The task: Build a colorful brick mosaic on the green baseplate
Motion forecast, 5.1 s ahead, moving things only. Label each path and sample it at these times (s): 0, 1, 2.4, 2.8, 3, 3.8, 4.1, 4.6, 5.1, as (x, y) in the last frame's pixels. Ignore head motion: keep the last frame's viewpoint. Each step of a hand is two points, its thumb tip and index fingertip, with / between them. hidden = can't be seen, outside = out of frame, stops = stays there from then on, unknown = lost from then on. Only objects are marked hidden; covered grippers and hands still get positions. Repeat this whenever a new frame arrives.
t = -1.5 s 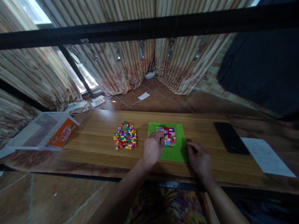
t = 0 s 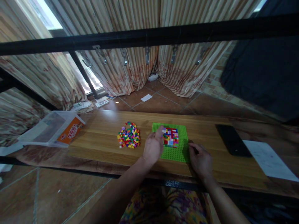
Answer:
small yellow brick: hidden hidden hidden hidden hidden (157, 139) (167, 139) hidden hidden
left hand: (160, 138)/(164, 128) (165, 145)/(167, 138) (131, 151)/(132, 147) (128, 148)/(130, 148) (129, 149)/(131, 147) (154, 141)/(158, 138) (165, 142)/(168, 138) (167, 140)/(169, 142) (167, 142)/(169, 143)

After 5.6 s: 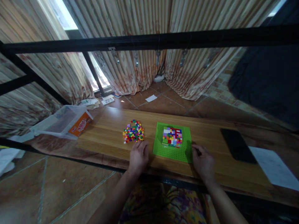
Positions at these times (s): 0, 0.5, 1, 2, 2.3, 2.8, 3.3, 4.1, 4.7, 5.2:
left hand: (147, 146)/(150, 143) (137, 147)/(138, 146) (138, 145)/(139, 145) (169, 137)/(170, 139) (168, 136)/(171, 138) (168, 135)/(169, 135) (167, 133)/(168, 133) (142, 143)/(144, 142) (151, 140)/(153, 139) (165, 138)/(170, 136)

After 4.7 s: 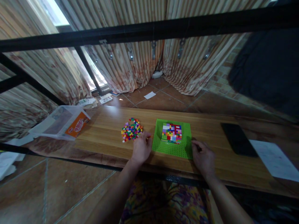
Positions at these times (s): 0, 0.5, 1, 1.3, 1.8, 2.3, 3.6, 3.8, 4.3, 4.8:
small orange brick: hidden hidden hidden hidden hidden hidden (137, 143) (149, 151) (158, 155) (160, 150)
left hand: (149, 139)/(152, 138) (164, 135)/(169, 134) (166, 135)/(169, 136) (167, 136)/(169, 139) (167, 140)/(169, 136) (133, 146)/(134, 144) (137, 146)/(137, 147) (149, 152)/(149, 153) (157, 157)/(158, 158) (158, 152)/(159, 153)
right hand: (194, 144)/(191, 143) (194, 144)/(191, 143) (194, 143)/(191, 143) (194, 143)/(191, 143) (193, 144)/(191, 143) (194, 145)/(192, 144) (194, 145)/(193, 143) (184, 149)/(183, 146) (160, 155)/(158, 154) (160, 149)/(159, 150)

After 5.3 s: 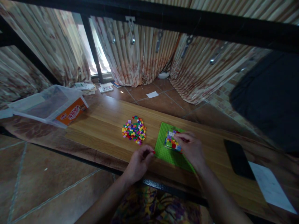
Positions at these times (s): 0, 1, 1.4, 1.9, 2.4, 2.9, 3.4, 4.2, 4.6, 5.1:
small red brick: (154, 152) (154, 154) (159, 154) (166, 156) (159, 157) (159, 156) (164, 154) (170, 158) (174, 138) (172, 140)
left hand: (154, 154)/(154, 155) (154, 155)/(154, 156) (159, 156)/(159, 156) (165, 158)/(165, 158) (159, 157)/(159, 158) (160, 157)/(159, 159) (163, 155)/(163, 154) (169, 162)/(167, 161) (159, 156)/(157, 156) (158, 156)/(155, 156)
right hand: (175, 137)/(174, 137) (175, 139)/(171, 139) (181, 141)/(176, 137) (172, 153)/(169, 151) (174, 142)/(172, 137) (175, 141)/(172, 138) (173, 153)/(169, 150) (172, 156)/(171, 156) (176, 139)/(174, 139) (174, 138)/(172, 141)

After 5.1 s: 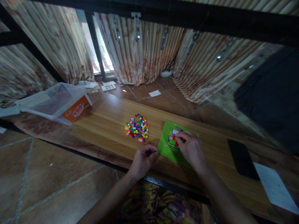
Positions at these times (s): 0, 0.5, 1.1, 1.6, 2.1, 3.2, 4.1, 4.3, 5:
left hand: (160, 153)/(158, 153) (169, 146)/(172, 138) (172, 146)/(177, 137) (174, 149)/(182, 139) (174, 148)/(179, 139) (173, 141)/(174, 136) (171, 146)/(176, 137) (171, 147)/(176, 138) (168, 148)/(171, 138)
right hand: (177, 136)/(174, 139) (181, 138)/(177, 136) (182, 140)/(174, 137) (179, 136)/(176, 137) (179, 134)/(178, 136) (181, 138)/(177, 139) (181, 135)/(180, 136) (181, 134)/(182, 135) (183, 134)/(185, 134)

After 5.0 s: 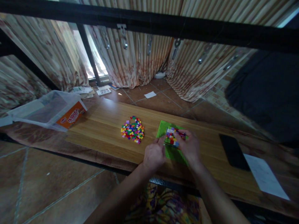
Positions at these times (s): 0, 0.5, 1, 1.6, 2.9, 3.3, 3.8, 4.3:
small purple brick: (139, 141) (137, 141) (152, 140) (171, 138) hidden hidden hidden hidden
left hand: (163, 147)/(165, 137) (135, 145)/(137, 143) (141, 144)/(142, 144) (170, 138)/(172, 138) (169, 136)/(171, 136) (166, 137)/(168, 137) (126, 134)/(127, 131) (128, 122)/(128, 122)
right hand: (176, 132)/(178, 132) (203, 156)/(203, 154) (201, 157)/(200, 156) (200, 157)/(199, 156) (200, 157)/(198, 156) stops

